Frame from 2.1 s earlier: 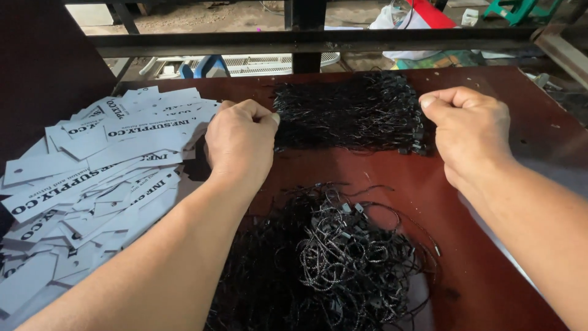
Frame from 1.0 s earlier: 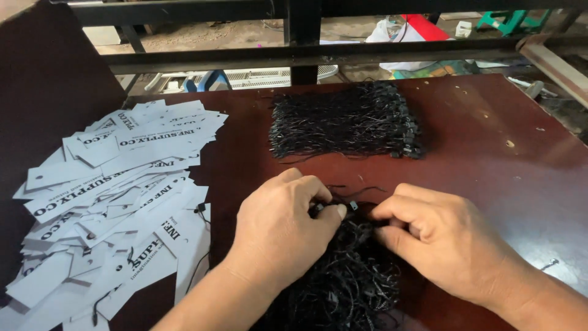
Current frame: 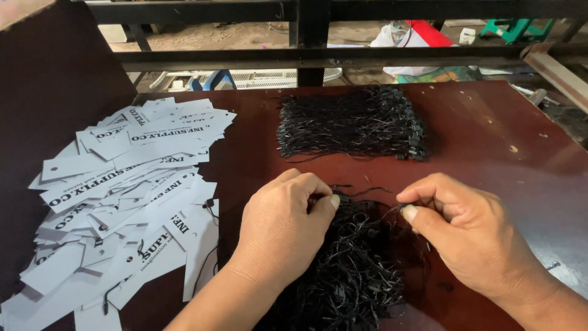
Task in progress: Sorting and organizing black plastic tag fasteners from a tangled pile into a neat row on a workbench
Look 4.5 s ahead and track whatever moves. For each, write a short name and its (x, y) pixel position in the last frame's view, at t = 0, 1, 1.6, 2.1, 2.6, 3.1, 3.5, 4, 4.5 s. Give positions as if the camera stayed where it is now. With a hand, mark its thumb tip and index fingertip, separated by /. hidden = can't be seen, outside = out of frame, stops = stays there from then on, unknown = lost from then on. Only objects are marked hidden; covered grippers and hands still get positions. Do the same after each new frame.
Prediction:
black string tag fastener: (393, 211) (397, 211) (405, 213) (398, 212) (403, 205) (411, 176) (402, 164) (406, 176) (424, 155)
left hand: (333, 198)/(327, 207) (343, 204)/(333, 205) (340, 203)/(333, 209) (344, 201)/(333, 204) (388, 203)/(382, 151) (425, 205)/(416, 164) (371, 179)/(381, 186) (350, 197)/(342, 206) (390, 185)/(398, 200)
right hand: (411, 213)/(404, 207) (419, 208)/(406, 205) (423, 208)/(415, 186) (411, 208)/(407, 194) (407, 202)/(403, 202) (413, 150)/(408, 136) (433, 160)/(428, 153) (474, 158)/(472, 154) (457, 134)/(457, 131)

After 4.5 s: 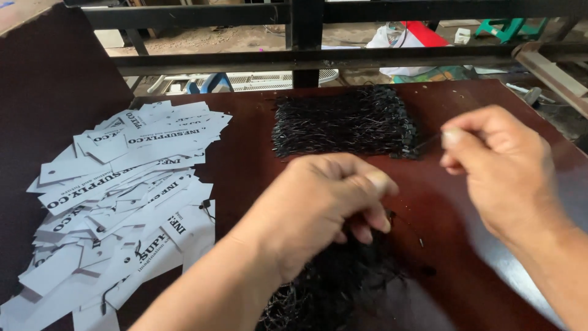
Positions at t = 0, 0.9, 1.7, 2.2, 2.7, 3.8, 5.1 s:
black string tag fastener: (415, 153) (402, 154) (347, 125) hidden hidden hidden hidden
black string tag fastener: hidden hidden hidden hidden hidden (383, 209) (389, 143)
left hand: (381, 183)/(390, 196) (364, 168)/(363, 186) (280, 130)/(286, 132) (274, 128)/(271, 116) (332, 200)/(325, 209) (358, 204)/(347, 177) (335, 152)/(336, 173)
right hand: (448, 132)/(448, 130) (443, 141)/(441, 142) (415, 118)/(412, 119) (428, 127)/(422, 119) (377, 214)/(361, 203) (397, 206)/(396, 202) (446, 139)/(443, 134)

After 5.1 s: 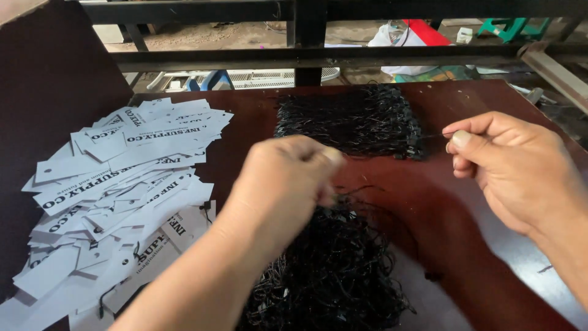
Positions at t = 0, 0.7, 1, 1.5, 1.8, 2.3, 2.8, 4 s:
black string tag fastener: (395, 144) (352, 121) (353, 122) hidden hidden hidden hidden hidden
black string tag fastener: hidden hidden hidden hidden (379, 215) (382, 214) (392, 202) (387, 210)
left hand: (340, 153)/(341, 175) (280, 129)/(288, 134) (282, 128)/(287, 129) (328, 197)/(319, 213) (328, 195)/(318, 212) (325, 195)/(318, 213) (324, 194)/(316, 214) (334, 193)/(320, 212)
right hand: (454, 141)/(450, 136) (424, 116)/(417, 114) (427, 115)/(419, 109) (370, 231)/(378, 241) (391, 217)/(376, 208) (396, 206)/(383, 198) (404, 203)/(411, 190) (405, 202)/(399, 195)

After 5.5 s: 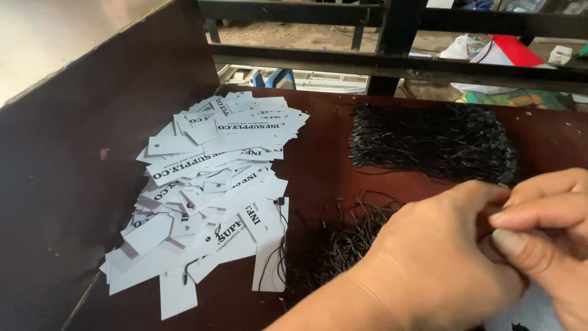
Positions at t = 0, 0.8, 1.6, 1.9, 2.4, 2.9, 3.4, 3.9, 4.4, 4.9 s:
black string tag fastener: (492, 228) (501, 194) (454, 197) (453, 180) (440, 127) (439, 134) hidden hidden hidden hidden
black string tag fastener: hidden hidden hidden hidden hidden hidden hidden hidden (458, 255) (474, 233)
left hand: (515, 267)/(519, 219) (424, 188)/(415, 206) (363, 184)/(355, 202) (363, 159)/(352, 178) (356, 119)/(357, 133) (364, 127)/(362, 141) (407, 169)/(397, 185) (415, 195)/(407, 212) (413, 193)/(405, 211) (411, 189)/(408, 203)

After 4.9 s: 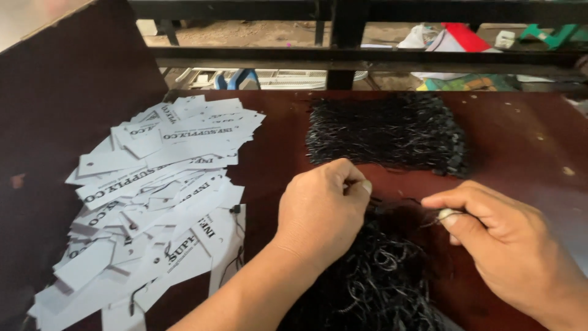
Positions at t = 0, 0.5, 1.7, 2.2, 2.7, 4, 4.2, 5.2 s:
black string tag fastener: (428, 220) (435, 212) (442, 209) (440, 207) (481, 210) (441, 208) (442, 202) (415, 176)
left hand: (361, 185)/(360, 199) (376, 184)/(372, 182) (396, 202)/(390, 224) (389, 207)/(377, 226) (414, 206)/(391, 195) (409, 176)/(392, 207) (381, 177)/(357, 211) (326, 162)/(322, 186)
right hand: (452, 217)/(430, 207) (453, 212)/(435, 200) (492, 213)/(481, 204) (503, 211)/(487, 203) (512, 213)/(508, 197) (464, 237)/(446, 242) (502, 227)/(481, 219) (512, 191)/(485, 177)

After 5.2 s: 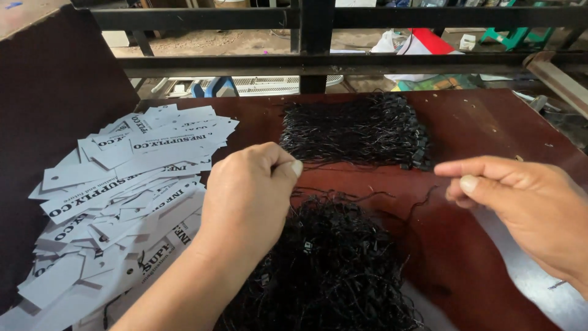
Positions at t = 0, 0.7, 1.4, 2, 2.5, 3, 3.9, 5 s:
black string tag fastener: (377, 173) (360, 126) hidden hidden hidden hidden hidden hidden
black string tag fastener: hidden hidden hidden hidden hidden hidden (376, 221) (408, 181)
left hand: (291, 164)/(289, 187) (290, 126)/(290, 141) (284, 132)/(276, 121) (349, 222)/(340, 227) (347, 223)/(341, 220) (342, 219)/(352, 219) (344, 217)/(353, 222) (428, 184)/(422, 176)
right hand: (464, 181)/(441, 169) (436, 123)/(429, 124) (442, 161)/(431, 150) (403, 267)/(404, 254) (401, 252)/(399, 252) (405, 241)/(396, 228) (392, 228)/(383, 224) (420, 163)/(415, 161)

